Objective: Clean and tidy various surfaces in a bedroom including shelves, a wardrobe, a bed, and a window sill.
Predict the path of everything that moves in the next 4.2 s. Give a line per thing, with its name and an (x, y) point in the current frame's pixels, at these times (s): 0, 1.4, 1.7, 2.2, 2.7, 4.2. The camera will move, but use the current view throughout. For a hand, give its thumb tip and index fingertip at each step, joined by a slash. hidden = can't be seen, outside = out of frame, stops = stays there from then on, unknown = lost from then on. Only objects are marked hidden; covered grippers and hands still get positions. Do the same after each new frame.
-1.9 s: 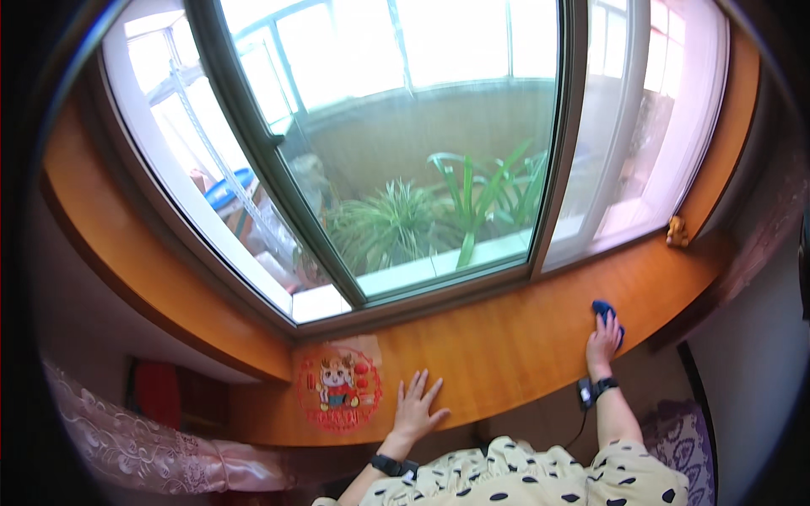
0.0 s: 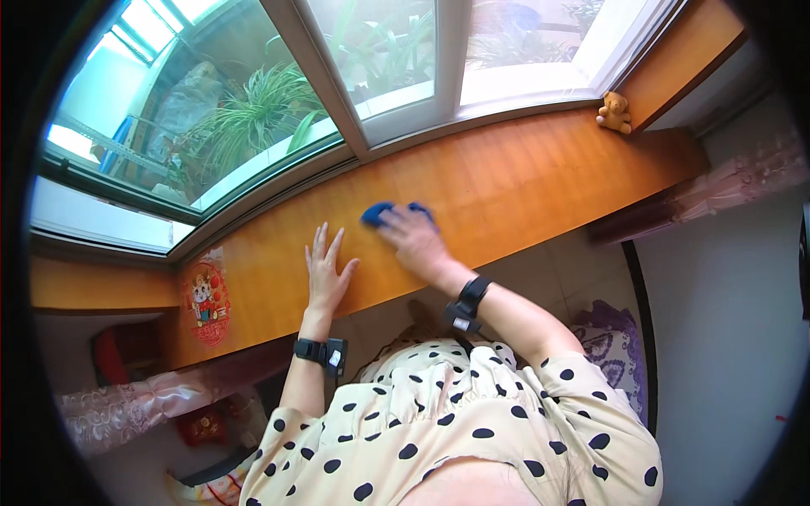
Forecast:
blue cleaning cloth: (395, 216) (585, 112) (608, 149) (365, 211) (396, 272) (670, 137)
left hand: (354, 262)/(340, 231) (429, 234)/(404, 201) (439, 254)/(415, 222) (410, 393)/(411, 383) (391, 370)/(395, 361) (631, 225)/(637, 218)
right hand: (408, 235)/(391, 223) (591, 127)/(581, 113) (602, 165)/(598, 144) (377, 236)/(359, 223) (420, 297)/(397, 289) (666, 150)/(662, 137)

